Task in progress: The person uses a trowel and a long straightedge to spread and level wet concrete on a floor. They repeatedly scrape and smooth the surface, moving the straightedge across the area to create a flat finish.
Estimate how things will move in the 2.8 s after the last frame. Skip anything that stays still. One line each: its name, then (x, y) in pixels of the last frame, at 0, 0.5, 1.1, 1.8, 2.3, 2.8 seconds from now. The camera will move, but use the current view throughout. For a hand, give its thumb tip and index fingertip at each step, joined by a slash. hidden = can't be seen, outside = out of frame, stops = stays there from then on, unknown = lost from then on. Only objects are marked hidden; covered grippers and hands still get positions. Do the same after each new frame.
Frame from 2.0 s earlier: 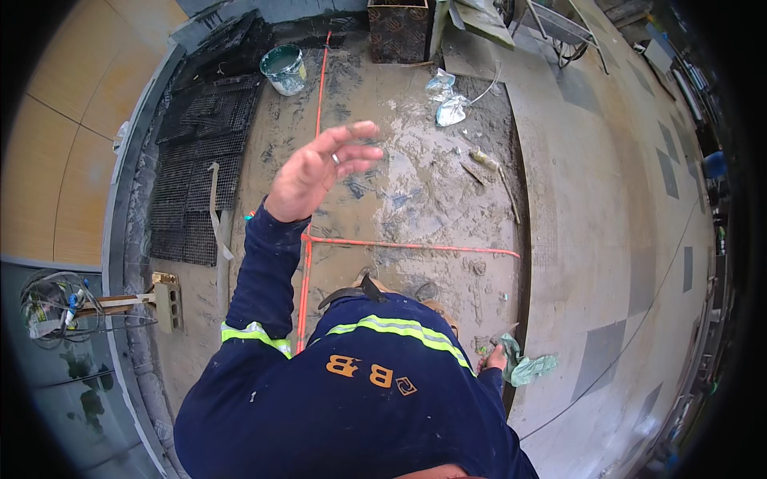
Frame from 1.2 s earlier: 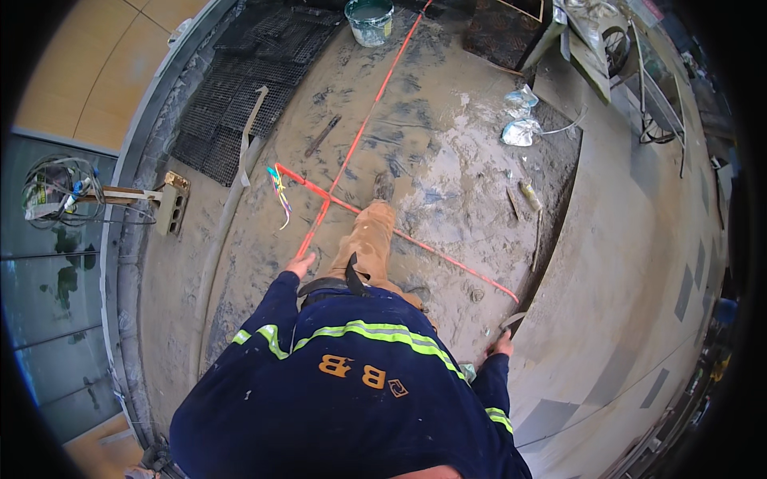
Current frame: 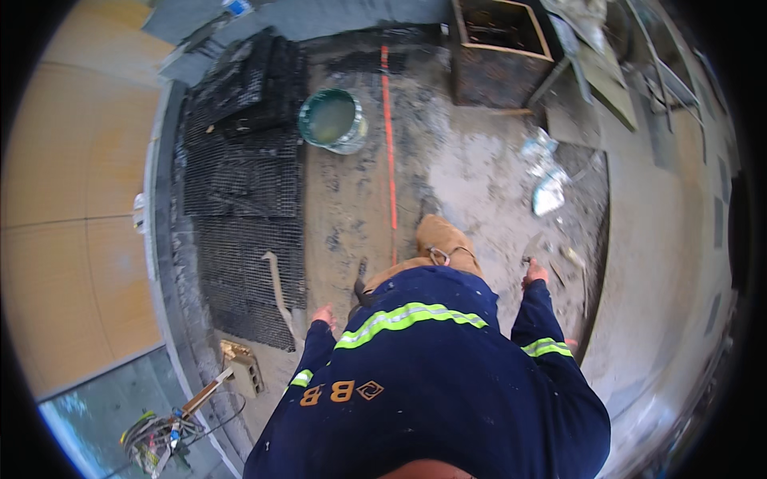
pointed steel trowel with green handle: (531, 250) (538, 183) (442, 305) (372, 309) (362, 326) (327, 304)
left hand: (328, 305)/(329, 308) (292, 158)/(292, 161) (338, 139)/(334, 134) (321, 93)/(323, 90) (417, 60)/(424, 48) (421, 107)/(430, 105)
right hand: (532, 255)/(526, 275) (529, 193)/(534, 199) (425, 307)/(420, 326) (367, 316)/(363, 330) (351, 322)/(337, 322) (317, 300)/(305, 300)

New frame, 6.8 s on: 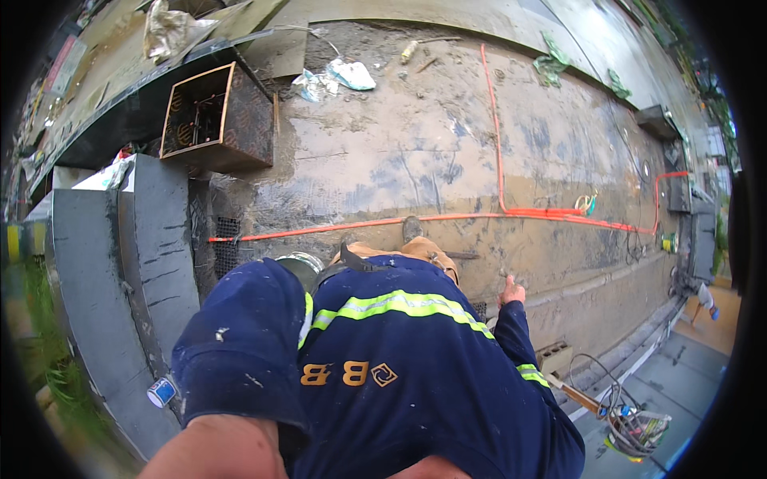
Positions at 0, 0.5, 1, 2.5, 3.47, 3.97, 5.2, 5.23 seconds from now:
pointed steel trowel with green handle: (508, 268) (476, 256) (460, 205) (292, 52) (307, 59) (280, 58) (315, 124) (322, 120)
crumpled white and teal plastic bag: (349, 77) (349, 77) (349, 77) (349, 77) (296, 57) (292, 42) hidden hidden
right hand: (502, 271)/(494, 291) (484, 261)/(480, 285) (465, 219)/(475, 228) (298, 57)/(304, 55) (311, 66)/(317, 63) (285, 64)/(290, 61) (319, 125)/(327, 128) (327, 119)/(335, 122)

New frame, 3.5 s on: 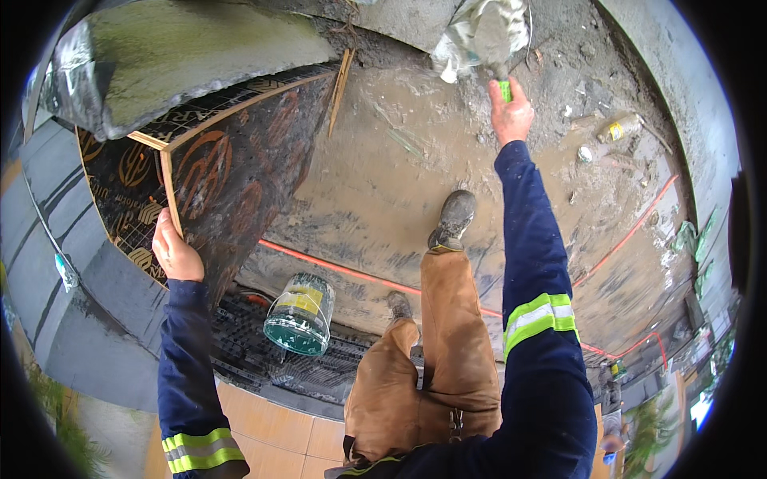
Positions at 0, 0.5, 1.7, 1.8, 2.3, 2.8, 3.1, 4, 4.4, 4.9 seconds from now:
pointed steel trowel with green handle: (495, 50) (432, 18) (425, 147) (442, 144) (485, 165) (436, 176) (436, 177) (423, 185) (426, 189) (449, 178)
crumpled white and teal plastic bag: (475, 36) outside hidden hidden hidden hidden hidden hidden hidden hidden
left hand: (161, 215)/(169, 207) (163, 213)/(176, 208) (138, 243)/(130, 223) (137, 245)/(129, 225) (129, 233)/(121, 212) (112, 236)/(108, 220) (115, 233)/(113, 215) (125, 199)/(130, 183) (130, 200)/(135, 186) (132, 202)/(138, 185)
right hand: (493, 82)/(508, 77) (438, 53)/(455, 44) (432, 162)/(441, 163) (450, 158)/(459, 160) (480, 176)/(489, 179) (452, 189)/(464, 187) (450, 193)/(461, 194) (403, 204)/(408, 205) (416, 215)/(416, 213) (430, 205)/(435, 203)

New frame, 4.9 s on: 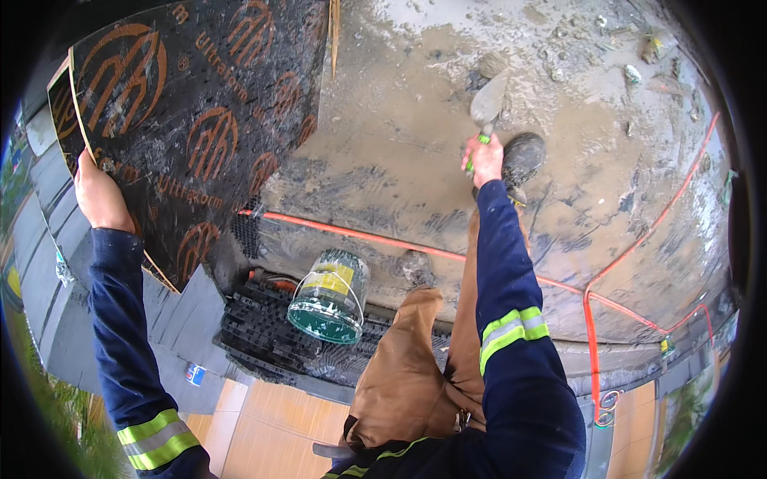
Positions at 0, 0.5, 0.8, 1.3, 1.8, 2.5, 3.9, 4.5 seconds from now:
pointed steel trowel with green handle: (488, 105) (502, 87) (554, 52) (565, 64) (447, 150) (558, 82) (626, 60) (548, 113)
left hand: (87, 156)/(97, 139) (79, 167)/(90, 150) (86, 157)/(97, 146) (78, 160)/(91, 145) (83, 177)/(82, 156) (78, 175)/(81, 164) (76, 210)/(71, 194) (69, 212)/(64, 196)
right hand: (470, 142)/(476, 139) (490, 111)/(484, 116) (542, 73)/(549, 78) (549, 83)/(558, 99) (467, 159)/(481, 160) (572, 103)/(582, 113) (629, 76)/(632, 89) (568, 129)/(575, 129)

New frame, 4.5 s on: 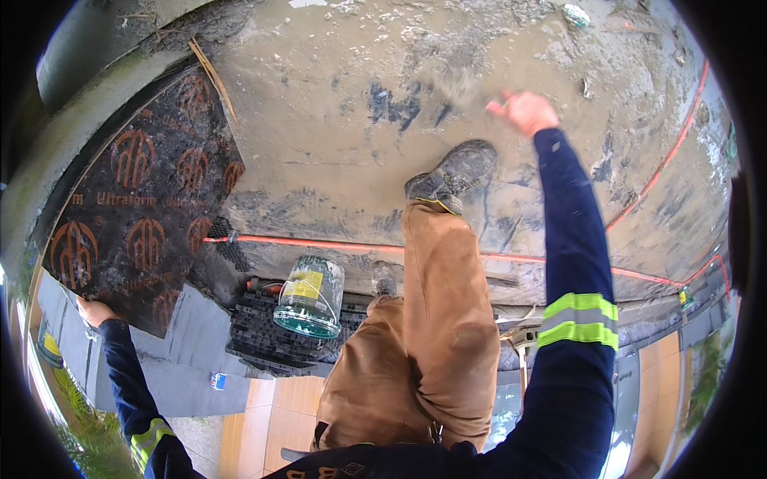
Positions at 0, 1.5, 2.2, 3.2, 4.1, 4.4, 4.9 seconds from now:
pointed steel trowel with green handle: (465, 92) (429, 418) (438, 372) (565, 296) (615, 194) (601, 210) (610, 206)
left hand: (84, 301)/(76, 291) (105, 196)/(102, 188) (88, 172)/(77, 140) (636, 219)/(633, 206) (610, 192)/(610, 182) stops
right hand: (491, 107)/(507, 101) (415, 419)/(392, 422) (431, 374)/(414, 371) (552, 305)/(545, 307) (607, 182)/(606, 191) (593, 207)/(593, 212) (599, 204)/(600, 210)

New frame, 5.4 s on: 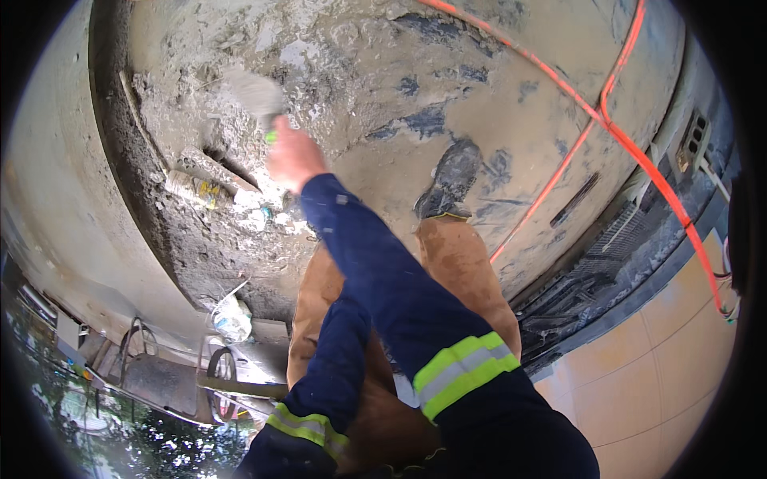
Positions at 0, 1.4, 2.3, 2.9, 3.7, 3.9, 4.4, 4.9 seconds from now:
pointed steel trowel with green handle: (260, 99) (411, 95) (421, 87) (315, 93) (234, 166) (403, 121) (388, 146) (325, 154)
left hand: (375, 244)/(374, 229) (395, 259)/(402, 240) (392, 258)/(401, 239) (397, 255)/(393, 238) (420, 284)/(429, 268) (429, 288)/(434, 272) (434, 291)/(439, 281) (433, 295)/(445, 280)
right hand: (282, 149)/(284, 127) (381, 120)/(405, 114) (395, 127)/(413, 119) (330, 142)/(332, 128) (271, 196)/(276, 180) (374, 152)/(387, 154) (357, 183)/(371, 179) (295, 192)/(309, 185)

